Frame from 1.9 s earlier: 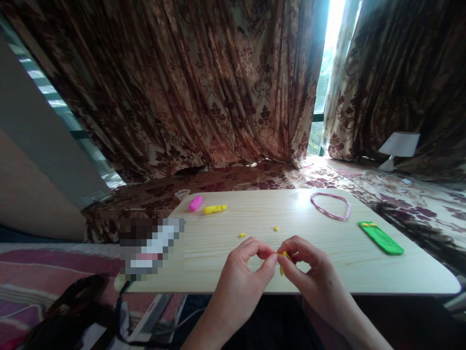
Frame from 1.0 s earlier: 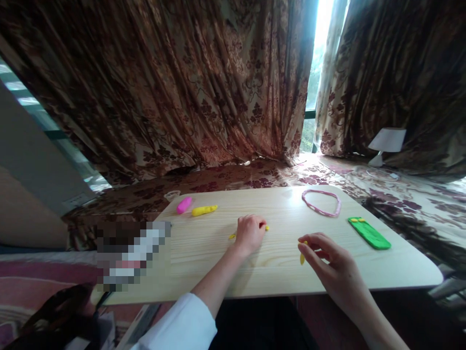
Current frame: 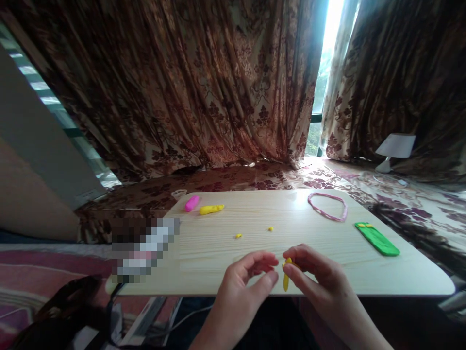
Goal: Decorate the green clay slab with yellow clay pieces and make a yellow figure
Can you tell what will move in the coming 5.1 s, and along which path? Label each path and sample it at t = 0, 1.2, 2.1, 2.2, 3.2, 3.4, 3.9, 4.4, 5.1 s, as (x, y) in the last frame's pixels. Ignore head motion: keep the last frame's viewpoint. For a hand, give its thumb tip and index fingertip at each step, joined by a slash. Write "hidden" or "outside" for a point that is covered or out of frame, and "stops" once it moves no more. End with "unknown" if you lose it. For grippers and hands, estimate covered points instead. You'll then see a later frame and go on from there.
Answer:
yellow clay stick figure: (286, 276) (266, 290) (267, 290) (269, 295) (267, 292) (266, 295) (264, 282) (267, 280) (269, 268)
left hand: (273, 267)/(276, 256) (273, 296)/(270, 287) (257, 283)/(261, 286) (258, 283)/(262, 286) (262, 283)/(264, 279) (261, 282)/(263, 280) (258, 273)/(258, 270) (263, 267)/(268, 269) (266, 246)/(269, 248)
right hand: (288, 268)/(286, 264) (274, 287)/(269, 283) (273, 283)/(269, 286) (272, 283)/(268, 282) (269, 279)/(264, 285) (272, 280)/(267, 287) (272, 292)/(268, 298) (271, 286)/(268, 297) (279, 278)/(275, 285)

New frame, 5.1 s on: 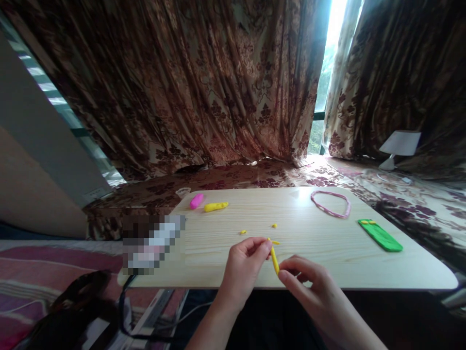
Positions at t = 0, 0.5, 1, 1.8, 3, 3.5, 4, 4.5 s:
yellow clay stick figure: (275, 259) (274, 238) (272, 228) (271, 226) (289, 258) (288, 257) (291, 255) (286, 250)
small yellow clay piece: (275, 226) (275, 226) (275, 226) (280, 248) hidden hidden hidden hidden
left hand: (271, 239)/(274, 241) (272, 224)/(271, 223) (270, 242)/(276, 233) unknown
right hand: (284, 268)/(280, 275) (298, 251)/(293, 256) (288, 223)/(279, 221) (283, 240)/(281, 242) (296, 252)/(293, 258) (293, 252)/(291, 258) (295, 249)/(293, 254) (288, 240)/(286, 246)

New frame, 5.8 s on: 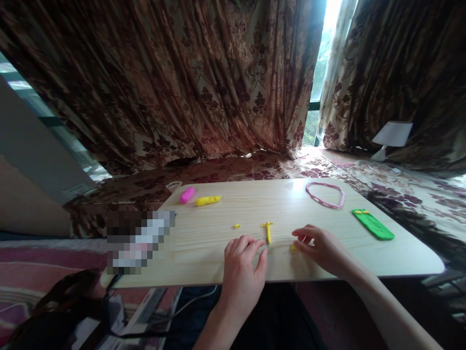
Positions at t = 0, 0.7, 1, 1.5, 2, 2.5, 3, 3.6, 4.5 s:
small yellow clay piece: (293, 248) (279, 262) (277, 264) (275, 266) (270, 260) hidden hidden hidden (273, 265)
left hand: (265, 251)/(270, 244) (276, 256)/(284, 269) (276, 259)/(284, 276) (274, 261)/(281, 263) (265, 257)/(273, 250) (239, 245)/(271, 237) (240, 249)/(269, 239) (236, 246)/(264, 235) (255, 248)/(278, 240)
right hand: (294, 239)/(291, 235) (283, 267)/(279, 271) (285, 266)/(277, 266) (281, 269)/(274, 264) (280, 273)/(266, 253) (263, 296)/(246, 269) (261, 295)/(246, 269) (260, 296)/(246, 264) (277, 269)/(262, 250)

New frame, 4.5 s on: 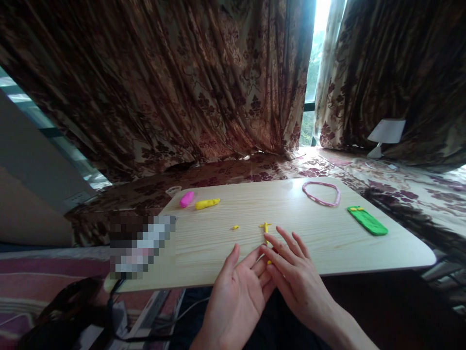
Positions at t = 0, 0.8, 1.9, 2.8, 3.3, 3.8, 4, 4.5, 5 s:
small yellow clay piece: (269, 262) (276, 264) hidden (262, 256) (265, 258) (272, 252) (268, 252) (263, 253) (261, 251)
left hand: (250, 246)/(272, 238) (272, 265)/(271, 258) (230, 244)/(257, 227) (245, 249)/(271, 242) (255, 251)/(267, 247) (249, 251)/(264, 247) (253, 253)/(270, 245) (248, 251)/(269, 238) (249, 247)/(272, 233)
right hand: (273, 266)/(258, 249) (279, 243)/(269, 228) (237, 295)/(236, 243) (275, 240)/(266, 231) (277, 260)/(269, 259) (277, 257)/(268, 252) (277, 256)/(266, 247) (274, 267)/(258, 249) (271, 273)/(258, 245)

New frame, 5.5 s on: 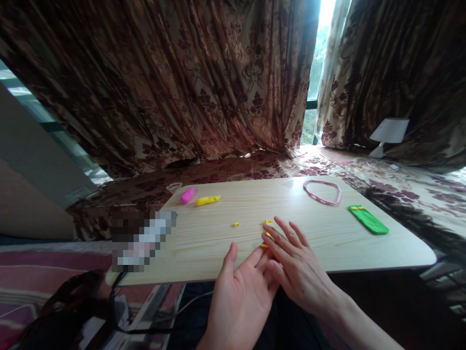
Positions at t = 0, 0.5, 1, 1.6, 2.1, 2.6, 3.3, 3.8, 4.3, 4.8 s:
yellow clay stick figure: (267, 227) (267, 227) (267, 227) (267, 227) (267, 227) (267, 227) (272, 220) (257, 231) (251, 231) (252, 232)
small yellow clay piece: (264, 246) (267, 253) (271, 254) (275, 257) (276, 258) (294, 237) (298, 239) (282, 252) (281, 250) (275, 249)
left hand: (248, 244)/(271, 230) (265, 255)/(269, 249) (263, 254)/(270, 251) (266, 252)/(271, 261) (269, 254)/(275, 265) (239, 241)/(244, 239) (271, 220)/(269, 222) (258, 237)/(265, 236) (259, 240)/(259, 232) (261, 240)/(260, 236)
right hand: (272, 268)/(259, 241) (274, 266)/(260, 243) (278, 258)/(269, 255) (280, 259)/(271, 260) (277, 260)/(270, 264) (299, 244)/(293, 242) (301, 243)/(297, 238) (287, 259)/(285, 253) (286, 258)/(285, 252) (282, 256)/(281, 250)

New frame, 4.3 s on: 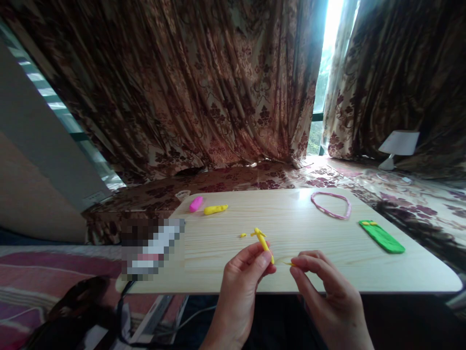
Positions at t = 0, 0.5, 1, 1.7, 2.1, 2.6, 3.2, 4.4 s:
yellow clay stick figure: (264, 244) (265, 245) (268, 244) (271, 244) (266, 245) (273, 247) stops
small yellow clay piece: (291, 264) (286, 263) (281, 263) (281, 263) (282, 265) (280, 267) (284, 270) (281, 262)
left hand: (269, 253)/(268, 245) (271, 254)/(270, 249) (275, 253)/(274, 250) (278, 253)/(275, 251) (275, 252)/(273, 250) (279, 256)/(279, 255) (278, 254)/(278, 254) (279, 250)/(278, 249)
right hand: (297, 274)/(295, 267) (292, 271)/(292, 265) (287, 272)/(283, 268) (286, 272)/(281, 264) (290, 266)/(285, 275) (285, 266)/(278, 273) (292, 263)/(285, 280) (287, 273)/(281, 266)

